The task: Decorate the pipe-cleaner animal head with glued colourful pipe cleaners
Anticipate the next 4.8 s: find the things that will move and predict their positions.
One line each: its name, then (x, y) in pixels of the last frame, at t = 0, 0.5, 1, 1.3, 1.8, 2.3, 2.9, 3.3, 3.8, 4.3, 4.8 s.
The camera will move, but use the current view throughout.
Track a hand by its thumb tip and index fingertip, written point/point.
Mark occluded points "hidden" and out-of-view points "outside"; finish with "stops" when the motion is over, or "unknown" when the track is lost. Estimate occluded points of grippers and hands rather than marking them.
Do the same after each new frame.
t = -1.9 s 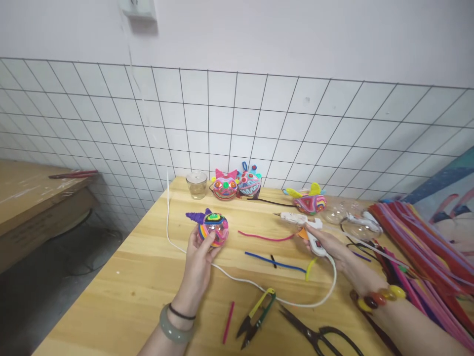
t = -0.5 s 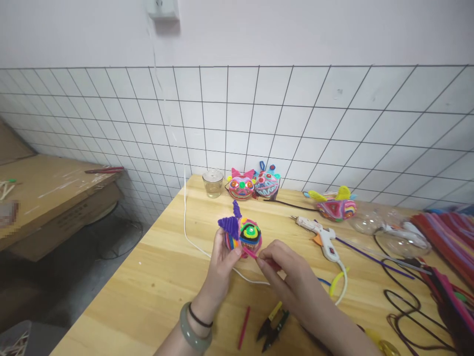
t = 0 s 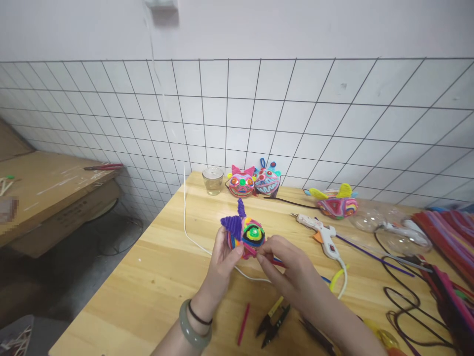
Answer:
pipe-cleaner animal head with purple ears: (247, 237) (247, 239) (246, 240) (247, 240) (249, 243) (253, 250) (254, 253) stops
left hand: (242, 244)/(237, 222) (243, 242)/(235, 222) (242, 241)/(236, 224) (241, 240)/(236, 223) (243, 240)/(240, 226) (248, 240)/(247, 231) (248, 240)/(251, 233) (249, 242)/(253, 234) (251, 243)/(257, 234) (255, 252)/(254, 235) (254, 253)/(254, 235)
right hand: (262, 256)/(258, 264) (262, 258)/(259, 267) (261, 256)/(260, 264) (264, 258)/(260, 263) (262, 258)/(260, 268) (264, 269)/(260, 271) (267, 274)/(258, 270) (269, 277)/(261, 275) (270, 279)/(260, 277) (275, 284)/(261, 276) (286, 286)/(266, 272)

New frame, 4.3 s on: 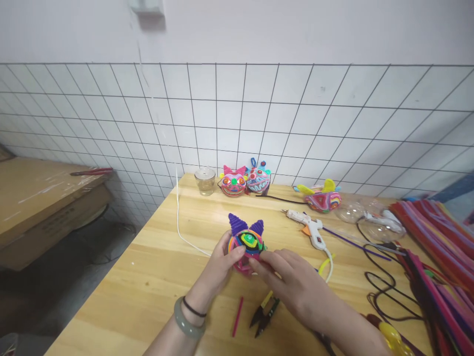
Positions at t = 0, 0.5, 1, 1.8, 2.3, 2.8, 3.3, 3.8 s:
pipe-cleaner animal head with purple ears: (247, 248) (246, 249) (248, 249) (243, 243) (236, 236) (233, 236) (237, 237) (237, 237)
long pink pipe cleaner: hidden hidden hidden (279, 268) (289, 259) (281, 267) (294, 278) (223, 296)
left hand: (246, 246)/(245, 231) (245, 247)/(245, 231) (241, 246)/(250, 234) (246, 258)/(240, 228) (236, 247)/(230, 221) (221, 245)/(229, 227) (232, 253)/(235, 228) (236, 251)/(233, 220)
right hand: (263, 274)/(252, 269) (273, 275)/(256, 264) (274, 273)/(258, 262) (286, 272)/(276, 249) (282, 312)/(287, 324) (313, 253)/(308, 247) (271, 272)/(266, 260) (235, 307)/(218, 293)

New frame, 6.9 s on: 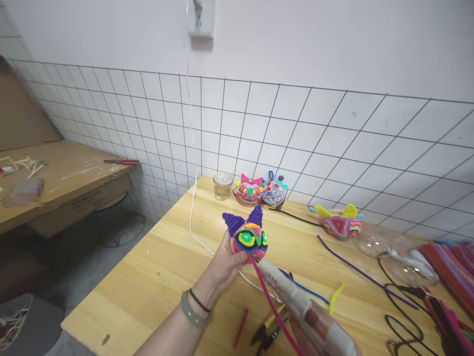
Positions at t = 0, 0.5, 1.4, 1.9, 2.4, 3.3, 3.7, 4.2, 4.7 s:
pipe-cleaner animal head with purple ears: (249, 240) (249, 241) (247, 239) (254, 243) (256, 248) (257, 253) (260, 255) stops
long pink pipe cleaner: (274, 309) (277, 308) (282, 303) (300, 313) (316, 306) (327, 269) (330, 266) (326, 263) (325, 265)
left hand: (248, 256)/(246, 226) (249, 257)/(246, 227) (245, 252)/(244, 226) (257, 259)/(253, 233) (262, 263)/(256, 237) (266, 266)/(262, 240) (250, 246)/(263, 239) (264, 262)/(265, 242) (268, 269)/(264, 242)

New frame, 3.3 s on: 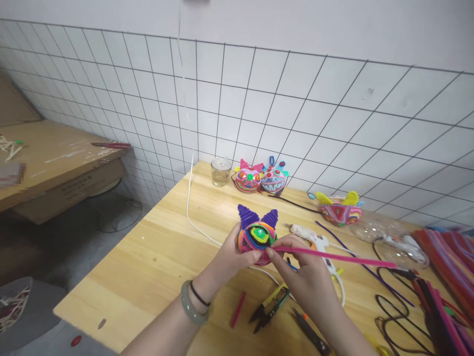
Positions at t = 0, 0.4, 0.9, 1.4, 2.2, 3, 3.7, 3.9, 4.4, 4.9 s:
pipe-cleaner animal head with purple ears: (257, 240) (260, 242) (260, 243) (259, 244) (265, 247) stops
left hand: (266, 254)/(262, 227) (250, 233)/(263, 226) (264, 250)/(265, 229) (268, 256)/(264, 229) (257, 241)/(267, 231) (271, 262)/(270, 230) (270, 261)/(265, 230) (271, 262)/(266, 232) (271, 261)/(264, 230) (267, 255)/(264, 228)
right hand: (268, 248)/(269, 255) (272, 248)/(272, 253) (270, 247)/(269, 256) (270, 249)/(268, 259) (274, 252)/(273, 260) (275, 253)/(272, 259) stops

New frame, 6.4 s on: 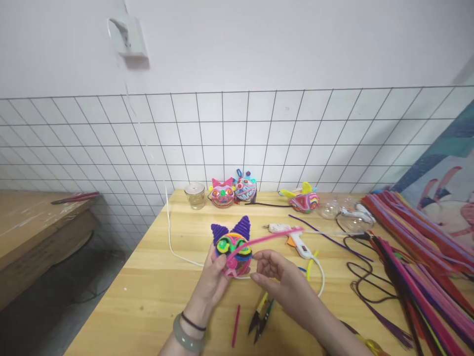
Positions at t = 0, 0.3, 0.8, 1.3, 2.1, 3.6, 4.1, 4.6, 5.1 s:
pipe-cleaner animal head with purple ears: (234, 252) (220, 247) (228, 250) (239, 254) (245, 260) (254, 263) (252, 261) (246, 256) (244, 255)
long pink pipe cleaner: (265, 238) (211, 212) (225, 209) (265, 228) (298, 274) (288, 246) (282, 236) (260, 216) (253, 214)
left hand: (227, 257)/(232, 241) (208, 240)/(223, 238) (217, 240)/(230, 239) (231, 248)/(236, 246) (251, 274)/(230, 237) (254, 271)/(250, 246) (250, 266)/(246, 247) (241, 256)/(242, 245) (238, 255)/(240, 244)
right hand: (253, 273)/(251, 264) (253, 295)/(255, 298) (252, 276)/(244, 274) (246, 259)/(244, 262) (254, 280)/(262, 251) (259, 278)/(253, 255) (267, 268)/(264, 250) (323, 317)/(309, 296) (350, 355)/(321, 324)

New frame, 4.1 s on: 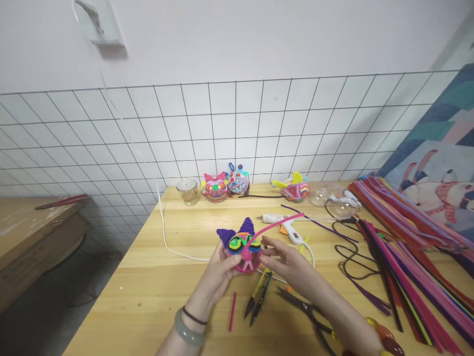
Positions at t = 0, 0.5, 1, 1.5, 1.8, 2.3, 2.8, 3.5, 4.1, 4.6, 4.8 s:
long pink pipe cleaner: (273, 225) (252, 208) (245, 206) (257, 213) (268, 222) (266, 218) (303, 264) (291, 309) (306, 290) (293, 245) (296, 248)
large black scissors: (309, 310) (309, 310) (311, 311) (288, 279) (258, 259) (264, 246) hidden (255, 271) (240, 244) (236, 244) (237, 248)
left hand: (243, 256)/(240, 239) (234, 248)/(235, 237) (231, 247)/(233, 236) (238, 249)/(235, 236) (244, 254)/(237, 236) (241, 254)/(235, 234) (249, 262)/(239, 237) (249, 260)/(238, 238) (250, 262)/(241, 238) stops
right hand: (259, 257)/(257, 240) (313, 297)/(301, 279) (337, 328)/(311, 303) (308, 305)/(296, 281) (290, 288)/(278, 261) (286, 262)/(290, 252) (270, 271)/(283, 261) (263, 294)/(264, 290) (265, 263)/(274, 249) (256, 257)/(265, 247) (255, 257)/(263, 248)

